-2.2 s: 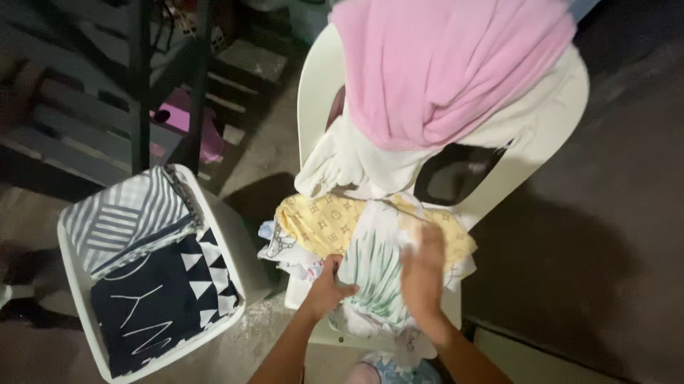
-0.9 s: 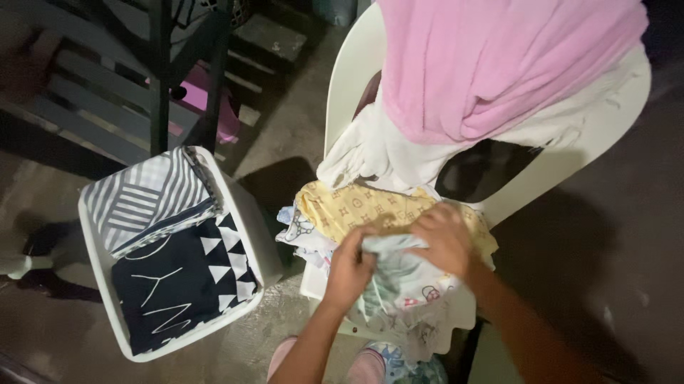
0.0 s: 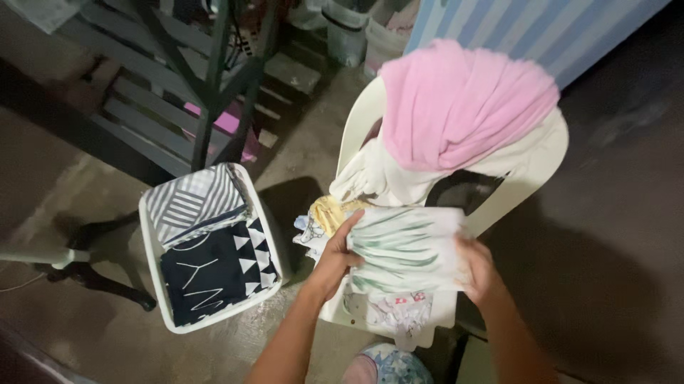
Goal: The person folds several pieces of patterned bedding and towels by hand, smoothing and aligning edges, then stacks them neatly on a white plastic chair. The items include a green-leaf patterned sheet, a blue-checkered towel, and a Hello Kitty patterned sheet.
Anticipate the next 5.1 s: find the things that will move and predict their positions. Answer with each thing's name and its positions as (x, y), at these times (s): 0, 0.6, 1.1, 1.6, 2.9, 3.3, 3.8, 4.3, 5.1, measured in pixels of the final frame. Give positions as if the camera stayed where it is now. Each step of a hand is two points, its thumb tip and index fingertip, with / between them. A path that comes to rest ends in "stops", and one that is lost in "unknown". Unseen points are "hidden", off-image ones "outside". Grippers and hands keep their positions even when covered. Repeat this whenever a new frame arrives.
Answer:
green-leaf patterned cloth: (406, 250) (453, 237) (434, 237) (359, 221) (216, 210) (258, 261) (214, 234) (216, 224) (234, 211)
left hand: (362, 265)/(362, 217) (463, 270)/(461, 232) (445, 208)/(446, 181) (348, 229)/(330, 216) (35, 155)/(30, 154) (180, 274)/(177, 249) (165, 229)/(173, 178) (150, 232)/(168, 221) (178, 243)/(141, 203)
right hand: (455, 237)/(445, 237) (470, 199)/(455, 195) (467, 170)/(430, 164) (384, 173)/(348, 188) (250, 199)/(249, 193) (277, 221)/(282, 204) (185, 209)/(179, 185) (198, 176)/(211, 159) (255, 199)/(268, 169)

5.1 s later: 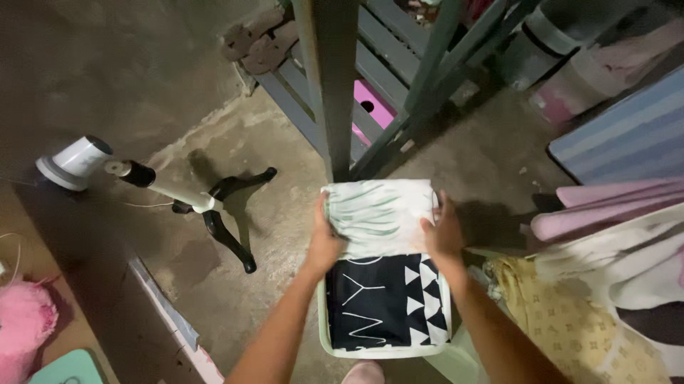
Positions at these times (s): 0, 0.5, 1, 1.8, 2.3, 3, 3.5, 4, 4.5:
green-leaf patterned cloth: (379, 218) (373, 211) (374, 211) (335, 211) stops
blue-checkered cloth: hidden hidden hidden hidden hidden hidden (579, 359) (633, 380) outside
yellow monogram-patterned cloth: (561, 325) (561, 325) (561, 325) (531, 302) (528, 306) (564, 313) (562, 315) (627, 311) (672, 347)
white Hello Kitty patterned sheet: (486, 283) (486, 283) (486, 283) (486, 283) (544, 361) (604, 375) outside outside outside
left hand: (345, 242)/(323, 190) (376, 213)/(361, 185) (377, 219)/(359, 189) (535, 334)/(544, 302) (520, 382)/(515, 361) outside/(592, 374) (573, 353)/(583, 335) outside/(569, 332) (552, 367)/(541, 335)
right hand: (422, 220)/(442, 193) (377, 212)/(380, 181) (387, 223)/(393, 196) (572, 345)/(568, 337) (539, 366)/(543, 348) outside/(580, 349) (592, 371)/(616, 358) (657, 360)/(643, 363) outside

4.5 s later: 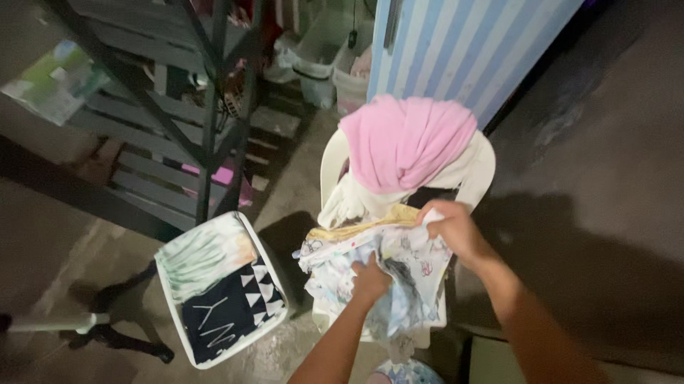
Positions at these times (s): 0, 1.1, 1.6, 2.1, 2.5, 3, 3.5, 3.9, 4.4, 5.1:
blue-checkered cloth: (398, 293) (384, 287) (393, 235) (387, 215) (411, 200) (452, 341) (429, 279) (388, 271) (381, 234) (411, 206)
yellow monogram-patterned cloth: (376, 223) (431, 252) (311, 250) stops
white Hello Kitty patterned sheet: (404, 245) (426, 250) hidden hidden hidden hidden hidden hidden hidden hidden
left hand: (386, 278)/(376, 260) (369, 247)/(370, 254) (424, 160)/(432, 152) outside (491, 327)/(494, 219) (457, 182)/(446, 174) (464, 131)/(483, 134) (418, 184)/(427, 138) (393, 198)/(378, 146) (345, 148)/(327, 138)
right hand: (431, 235)/(419, 224) (460, 210)/(447, 202) (407, 248)/(400, 249) (408, 274)/(413, 258) (484, 149)/(458, 152) (488, 165)/(479, 187) (551, 143)/(516, 130) (521, 134)/(491, 132) (493, 183)/(465, 174) (538, 162)/(490, 154)

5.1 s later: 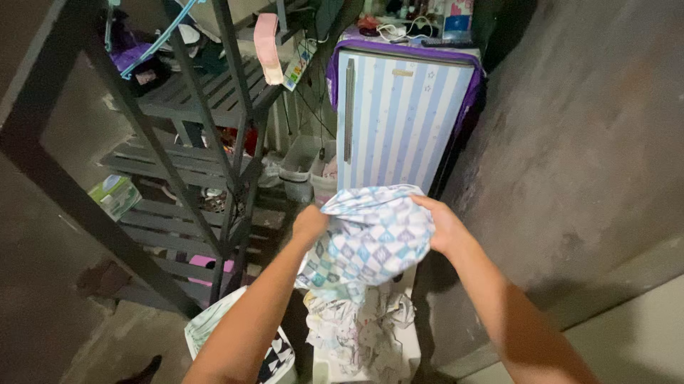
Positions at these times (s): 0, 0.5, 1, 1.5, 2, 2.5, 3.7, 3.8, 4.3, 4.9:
blue-checkered cloth: (369, 237) (369, 240) (364, 244) (368, 250) (372, 251) (379, 252) (381, 233) (381, 236) (382, 241) (386, 199)
left hand: (332, 214)/(321, 211) (304, 232)/(299, 220) (318, 232)/(317, 208) (318, 214)/(327, 209) (308, 223)/(325, 221) (325, 252)/(331, 258) (315, 193)/(311, 183) (308, 176)/(303, 173) (300, 190)/(302, 182) (288, 260)/(318, 234)
right hand: (411, 206)/(397, 206) (420, 218)/(408, 212) (428, 223)/(415, 218) (427, 242)/(425, 244) (424, 251)/(422, 240) (428, 214)/(412, 210) (459, 191)/(462, 186) (467, 178)/(470, 173) (495, 187)/(500, 180) (496, 262)/(493, 257)

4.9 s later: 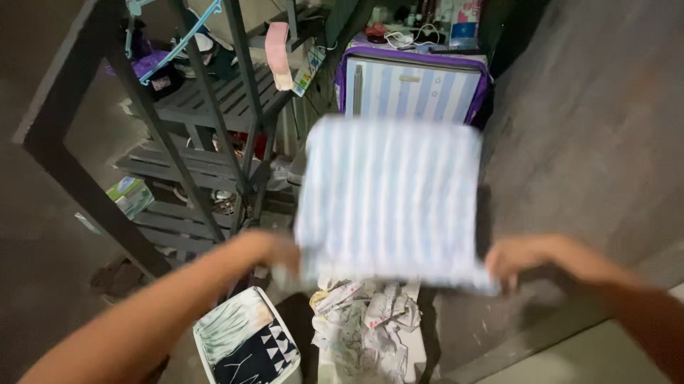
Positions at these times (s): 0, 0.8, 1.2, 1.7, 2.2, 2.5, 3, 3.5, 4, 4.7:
blue-checkered cloth: (389, 205) (387, 217) (383, 247) (390, 269) (356, 237) (335, 237) (388, 288) (408, 289) (381, 289) (390, 289)
left hand: (292, 263)/(322, 238) (282, 175)/(279, 166) (282, 181)/(280, 179) (400, 190)/(384, 163) (371, 97)/(356, 96) (287, 69)/(278, 63) (413, 231)/(402, 239) (402, 227)/(405, 229) (398, 227)/(401, 227) (400, 224)/(392, 219)
right hand: (499, 270)/(497, 265) (504, 174)/(504, 169) (492, 190)/(498, 192) (411, 179)/(409, 160) (407, 293)/(407, 286) (437, 286)/(431, 275) (418, 214)/(413, 217) (417, 218)/(420, 215) (416, 219)/(416, 216) (409, 220)/(406, 223)

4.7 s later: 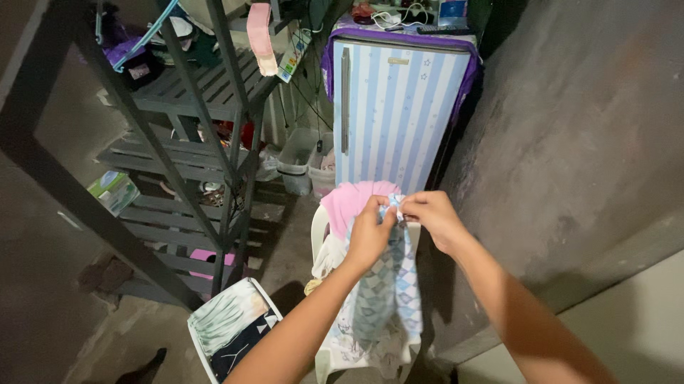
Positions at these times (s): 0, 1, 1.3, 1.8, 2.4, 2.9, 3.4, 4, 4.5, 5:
blue-checkered cloth: (385, 275) (375, 283) (373, 253) (385, 216) (384, 215) (369, 209) (392, 236) (384, 239) (376, 249) (387, 233)
left hand: (393, 210)/(386, 205) (379, 212)/(382, 204) (265, 198)/(272, 194) (256, 265)/(258, 261) (224, 164)/(229, 166) (194, 150)/(211, 145) (351, 154)/(362, 161) (389, 172)/(394, 170) (389, 225)/(376, 220) (332, 215)/(332, 202)
right hand: (402, 205)/(400, 208) (411, 198)/(413, 202) (494, 201)/(494, 201) (510, 211)/(506, 208) (548, 159)/(545, 159) (556, 155)/(548, 148) (427, 159)/(425, 157) (385, 174)/(394, 165) (400, 171)/(400, 168) (447, 167)/(449, 162)

